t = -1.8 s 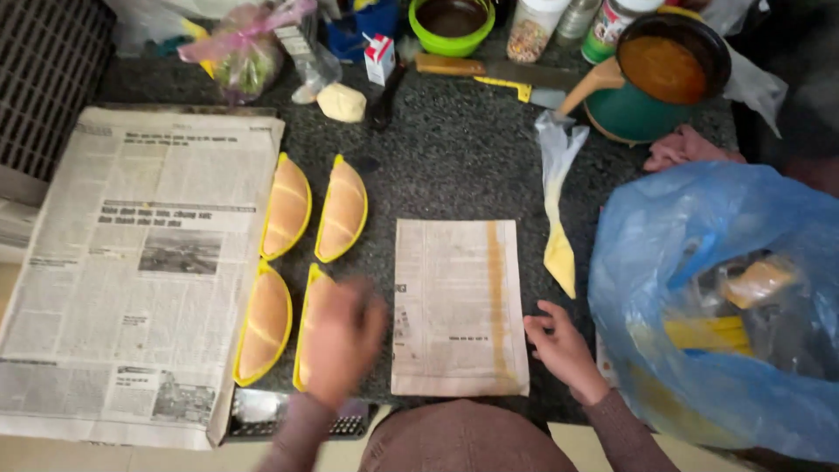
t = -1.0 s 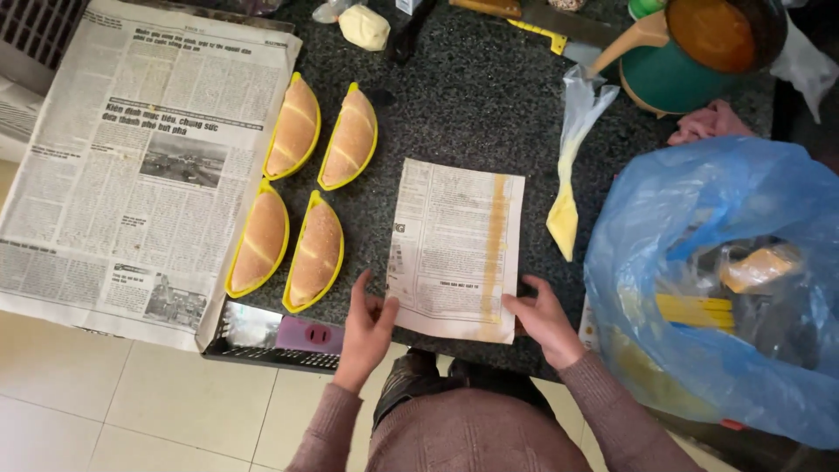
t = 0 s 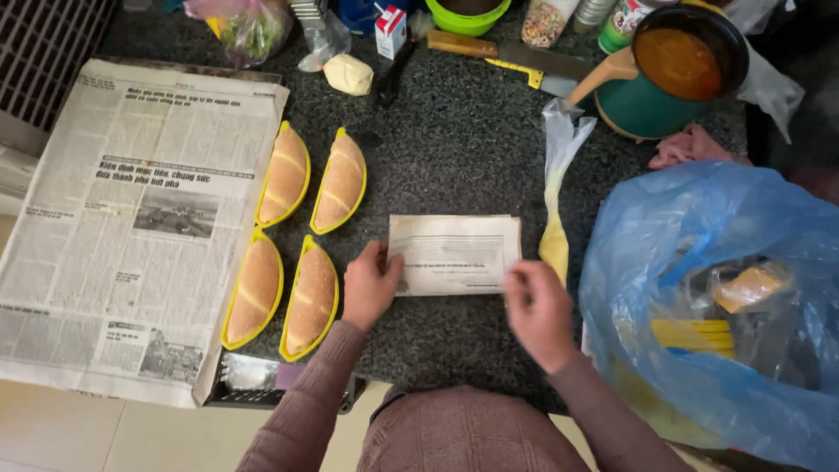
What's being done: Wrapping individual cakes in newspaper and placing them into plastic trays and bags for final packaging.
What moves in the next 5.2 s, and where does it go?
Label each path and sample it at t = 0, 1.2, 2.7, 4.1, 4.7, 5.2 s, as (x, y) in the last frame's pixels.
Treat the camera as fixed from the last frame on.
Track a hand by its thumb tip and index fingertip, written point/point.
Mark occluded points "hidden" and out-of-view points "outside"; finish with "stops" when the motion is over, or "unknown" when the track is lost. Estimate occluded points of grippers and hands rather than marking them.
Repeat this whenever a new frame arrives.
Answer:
small stained newspaper sheet: (455, 254) (448, 252) (485, 262) outside outside (8, 313)
left hand: (399, 258)/(390, 253) (409, 285)/(369, 276) (457, 278)/(454, 268) outside outside outside
right hand: (508, 278)/(509, 269) (442, 284)/(449, 247) (495, 310)/(502, 289) outside outside (38, 353)/(50, 354)

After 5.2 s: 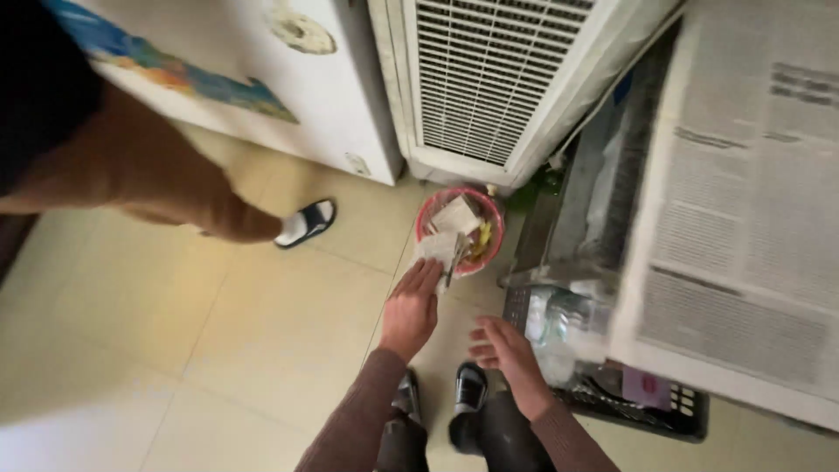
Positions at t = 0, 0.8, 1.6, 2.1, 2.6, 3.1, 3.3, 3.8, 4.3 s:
small stained newspaper sheet: (437, 258) (457, 224) stops
large newspaper sheet: (747, 210) (747, 210) (747, 210) (747, 210) (747, 210) (747, 210) (786, 216) (784, 191) (815, 210)
left hand: (427, 293)/(440, 261) (462, 255)/(466, 240) (464, 236)/(464, 235) (409, 282)/(428, 249) (499, 350)/(505, 325) (757, 70)/(763, 41) outside outside outside
right hand: (485, 318)/(474, 319) (484, 274)/(477, 273) (480, 274)/(477, 268) (440, 260)/(424, 239) (722, 416)/(703, 393) (814, 425)/(783, 421) (774, 417)/(745, 419) outside/(796, 401) outside

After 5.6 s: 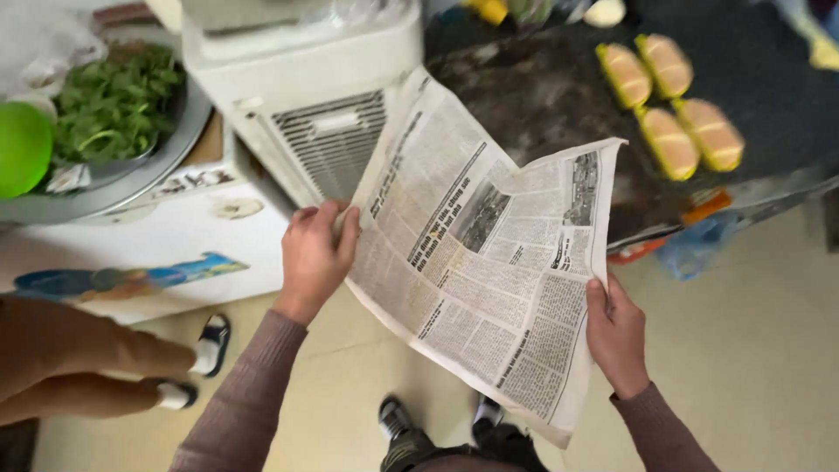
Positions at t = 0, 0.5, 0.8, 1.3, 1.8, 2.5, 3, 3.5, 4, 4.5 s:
large newspaper sheet: (478, 256) (365, 301) (355, 309) (385, 302) (395, 299) (392, 293) (390, 300) (388, 294) (391, 306) (381, 275)
left hand: (354, 215)/(347, 214) (244, 308)/(242, 307) (269, 318)/(267, 315) (344, 294)/(343, 297) (349, 265)/(346, 269) (337, 255)/(335, 262) (331, 257)/(329, 265) (333, 266)/(331, 276) (357, 309)/(364, 305) (408, 403)/(416, 369)
right hand: (593, 276)/(593, 261) (458, 343)/(459, 320) (423, 330)/(427, 317) (425, 298)/(428, 298) (440, 285)/(448, 296) (436, 270)/(440, 281) (440, 283)/(444, 296) (439, 288)/(444, 300) (418, 286)/(424, 297) (425, 316)/(416, 300)

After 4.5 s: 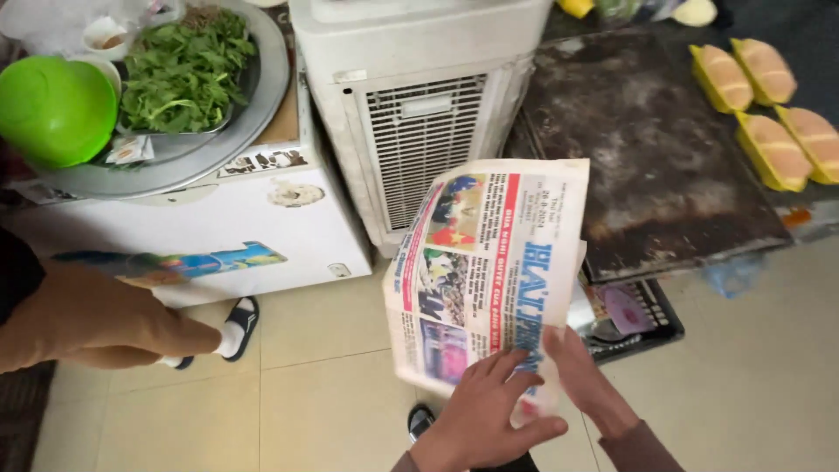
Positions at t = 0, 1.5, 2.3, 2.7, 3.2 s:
large newspaper sheet: (488, 275) outside outside outside outside
left hand: (563, 426)/(543, 385) outside outside outside outside
right hand: (549, 324)/(522, 305) outside outside outside outside

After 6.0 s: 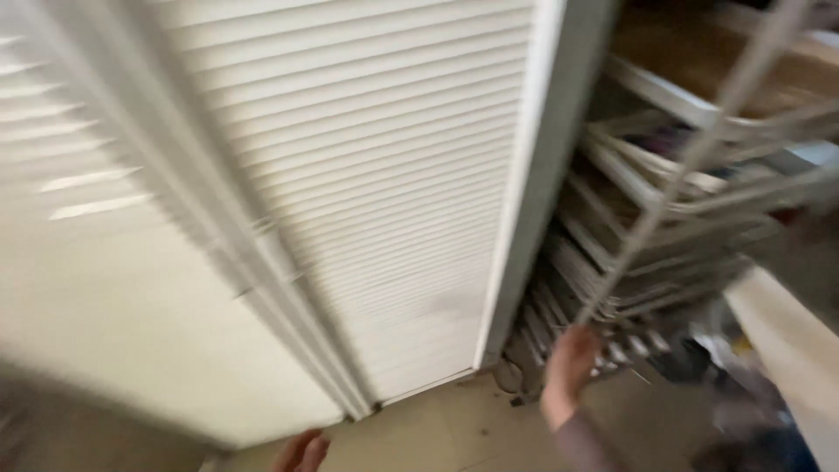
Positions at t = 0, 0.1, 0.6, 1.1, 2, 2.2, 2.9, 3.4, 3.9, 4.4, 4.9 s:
clear plastic tray lid: hidden hidden hidden hidden hidden hidden hidden hidden hidden (312, 145) (234, 201)
large blue plastic bag: (324, 168) (324, 168) (324, 168) (324, 168) (324, 168) (324, 168) (323, 194) (324, 187) (319, 185) (321, 198) (321, 198)
left hand: (318, 441)/(322, 434) (315, 459)/(314, 450) (503, 171)/(479, 162) (531, 165)/(514, 175) (338, 179)/(316, 177) (294, 158)/(288, 174) (242, 189)/(252, 198) (246, 193)/(253, 197) (287, 161)/(290, 162) (263, 155)/(264, 153) (238, 210)/(231, 177)
right hand: (577, 329)/(576, 330) (450, 362)/(451, 375) (438, 203)/(419, 216) (530, 179)/(527, 205) (323, 174)/(305, 191) (319, 152)/(295, 151) (333, 178)/(334, 177) (323, 188)/(324, 187) (334, 177)/(335, 171) (318, 136)/(316, 136) (242, 202)/(219, 207)

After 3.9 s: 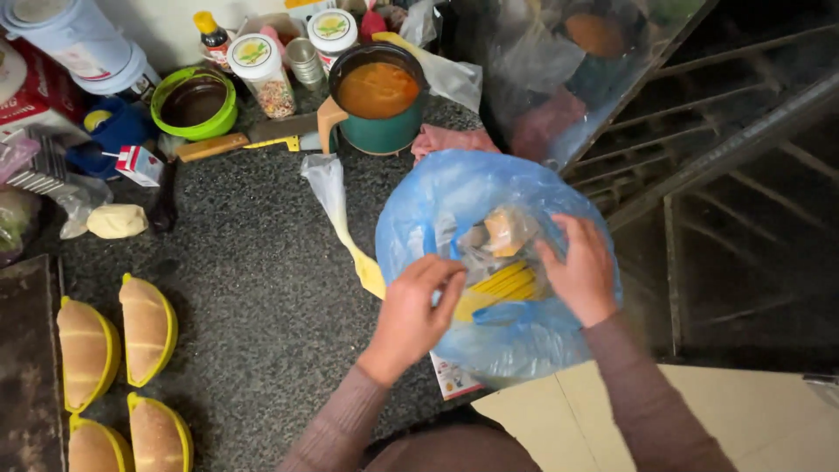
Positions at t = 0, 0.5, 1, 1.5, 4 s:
cake in yellow wedge-shaped tray: (160, 438) (160, 438) (160, 438) (160, 438) (77, 343)
clear plastic tray lid: hidden (537, 205) (311, 364) (132, 456) (89, 332)
large blue plastic bag: (496, 262) (466, 253) stops
left hand: (461, 275)/(465, 272) (408, 265)/(413, 249) (313, 416)/(312, 360) outside/(111, 466) (121, 382)/(79, 358)
right hand: (534, 245)/(544, 226) (566, 194)/(562, 189) (329, 336)/(280, 315) (249, 334)/(248, 330) unknown

